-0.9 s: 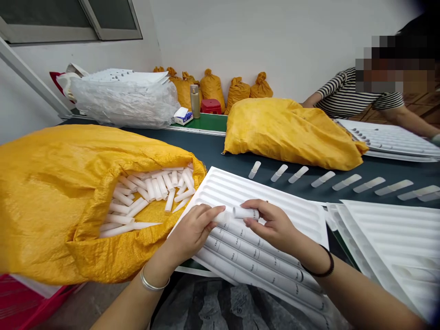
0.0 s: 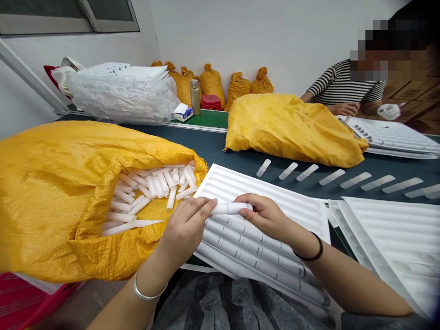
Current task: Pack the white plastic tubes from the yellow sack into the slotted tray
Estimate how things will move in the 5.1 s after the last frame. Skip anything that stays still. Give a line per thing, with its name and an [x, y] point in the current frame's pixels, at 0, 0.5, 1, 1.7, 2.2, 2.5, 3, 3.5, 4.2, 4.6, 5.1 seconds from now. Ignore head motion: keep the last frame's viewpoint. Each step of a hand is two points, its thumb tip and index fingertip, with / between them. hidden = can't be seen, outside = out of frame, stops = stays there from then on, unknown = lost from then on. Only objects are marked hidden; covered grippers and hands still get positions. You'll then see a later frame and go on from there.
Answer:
white plastic tube: [219, 209] [221, 213] [217, 212] [216, 211] [217, 219] [219, 217] [217, 218] hidden hidden hidden hidden
short white tube piece: [240, 208] [241, 210] [239, 205] [237, 204] [238, 212] [237, 209] [230, 215] hidden hidden hidden hidden
white plastic tube: hidden hidden hidden hidden hidden hidden hidden hidden [226, 205] [222, 216] [216, 214]
short white tube piece: [263, 168] [263, 168] [263, 168] [263, 168] [263, 168] [263, 168] [263, 168] [261, 164] [266, 214] [255, 214] [235, 207]
left hand: [204, 214]/[218, 201] [214, 219]/[220, 207] [212, 221]/[218, 208] [214, 218]/[219, 206] [226, 224]/[230, 214] [223, 223]/[226, 208] [219, 222]/[214, 190] [167, 201]/[166, 191] [226, 210]/[217, 195] [227, 221]/[227, 209] [219, 217]/[218, 201]
right hand: [240, 210]/[235, 206] [245, 206]/[240, 210] [245, 207]/[239, 201] [243, 203]/[237, 200] [245, 214]/[236, 205] [243, 208]/[236, 202] [229, 213]/[226, 203] [259, 170]/[265, 170] [263, 223]/[255, 209] [261, 220]/[248, 208] [237, 209]/[233, 200]

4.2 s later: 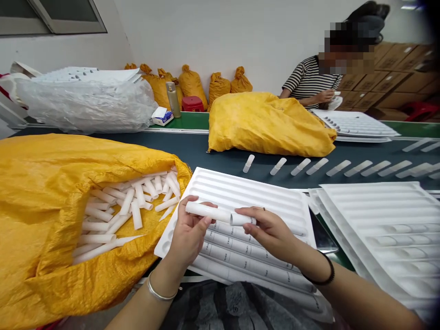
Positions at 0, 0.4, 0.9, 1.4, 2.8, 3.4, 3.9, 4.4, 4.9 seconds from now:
white plastic tube: [208, 212] [205, 223] [199, 221] hidden hidden hidden hidden hidden hidden
short white tube piece: [242, 219] [227, 222] [211, 215] hidden hidden hidden hidden hidden hidden
short white tube piece: [248, 163] [248, 163] [248, 163] [239, 165] [232, 213] [221, 215] hidden hidden hidden
short white tube piece: [278, 166] [278, 166] [278, 166] [278, 166] [278, 166] [278, 166] [236, 161] [263, 191] [296, 230]
left hand: [208, 217]/[198, 202] [210, 227]/[210, 215] [203, 224]/[201, 207] [171, 202]/[172, 196] [200, 226]/[204, 210] [201, 227]/[206, 211] [149, 208]/[134, 196] [139, 218]/[139, 214] [187, 207]/[188, 198]
right hand: [246, 225]/[238, 211] [243, 222]/[229, 212] [221, 213]/[216, 204] [237, 170]/[241, 170] [239, 214]/[231, 201] [227, 212]/[220, 210] [230, 166]/[233, 165] [267, 195]/[269, 199] [303, 230]/[294, 226]

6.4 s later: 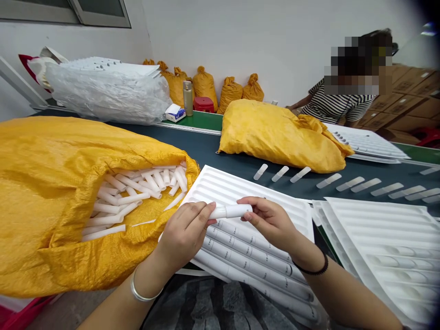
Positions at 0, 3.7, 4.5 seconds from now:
white plastic tube: hidden [187, 200] [202, 212]
short white tube piece: hidden [280, 215] [225, 204]
left hand: [209, 219]/[217, 204] [190, 203]/[190, 192] [207, 220]/[211, 206]
right hand: [243, 213]/[237, 203] [280, 225]/[274, 212] [234, 208]/[224, 197]

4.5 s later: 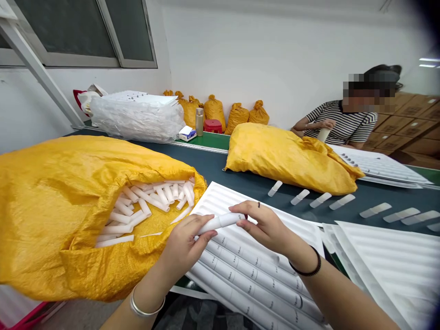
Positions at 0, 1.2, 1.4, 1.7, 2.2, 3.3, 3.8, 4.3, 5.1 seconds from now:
white plastic tube: hidden hidden [146, 223] [156, 215] [193, 212] [213, 224] hidden hidden hidden
short white tube piece: [274, 188] [263, 177] [265, 185] [271, 203] [285, 252] [228, 221] hidden hidden hidden
short white tube piece: hidden hidden hidden [270, 181] [270, 181] [270, 181] [270, 181] [242, 197] [195, 222]
right hand: [239, 223]/[229, 211] [254, 183]/[256, 181] [261, 184]/[264, 183] [287, 237]/[288, 241] [289, 256]/[285, 252] [234, 220]/[228, 217] [237, 197]/[238, 193] unknown

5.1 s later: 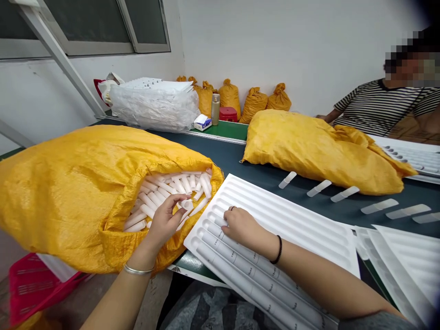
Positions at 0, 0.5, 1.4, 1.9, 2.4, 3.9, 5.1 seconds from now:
white plastic tube: [186, 204] [193, 207] [203, 220] [210, 220] hidden hidden hidden
short white tube piece: [222, 221] hidden [182, 211] [217, 210] hidden hidden hidden
short white tube piece: [287, 180] [287, 180] [287, 180] [287, 180] [271, 177] [215, 212] hidden
short white tube piece: hidden hidden hidden hidden hidden [278, 180] [268, 177]
left hand: [185, 206]/[186, 198] [196, 211]/[189, 201] [198, 228]/[207, 212] [204, 234]/[206, 211] [159, 219]/[161, 211] [205, 232]/[211, 211] [156, 205]/[158, 199]
right hand: [225, 227]/[227, 225] [226, 212]/[221, 201] [222, 212]/[216, 212] [226, 219]/[224, 212] [272, 183]/[276, 186] [229, 217]/[223, 211] [266, 181]/[270, 184]

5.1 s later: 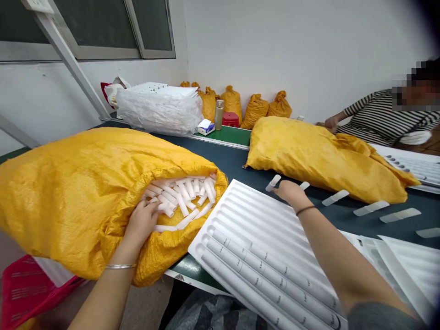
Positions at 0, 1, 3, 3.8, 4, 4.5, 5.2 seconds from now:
short white tube piece: [273, 183] [243, 223] hidden hidden hidden hidden hidden
white plastic tube: hidden hidden [178, 194] [209, 213] [212, 216] [216, 220] [222, 223]
short white tube piece: hidden hidden hidden [228, 214] [228, 212] [236, 216] [236, 221]
left hand: [160, 208]/[162, 202] [226, 234]/[230, 217] [172, 205]/[172, 194] [205, 221]/[212, 205] [209, 223]/[215, 205] [212, 229]/[218, 214] [212, 229]/[216, 209]
right hand: [271, 188]/[275, 191] [258, 230]/[241, 220] [228, 245]/[228, 227] [231, 217]/[223, 207] [237, 220]/[224, 211] [241, 220]/[232, 210] [244, 224]/[244, 217]

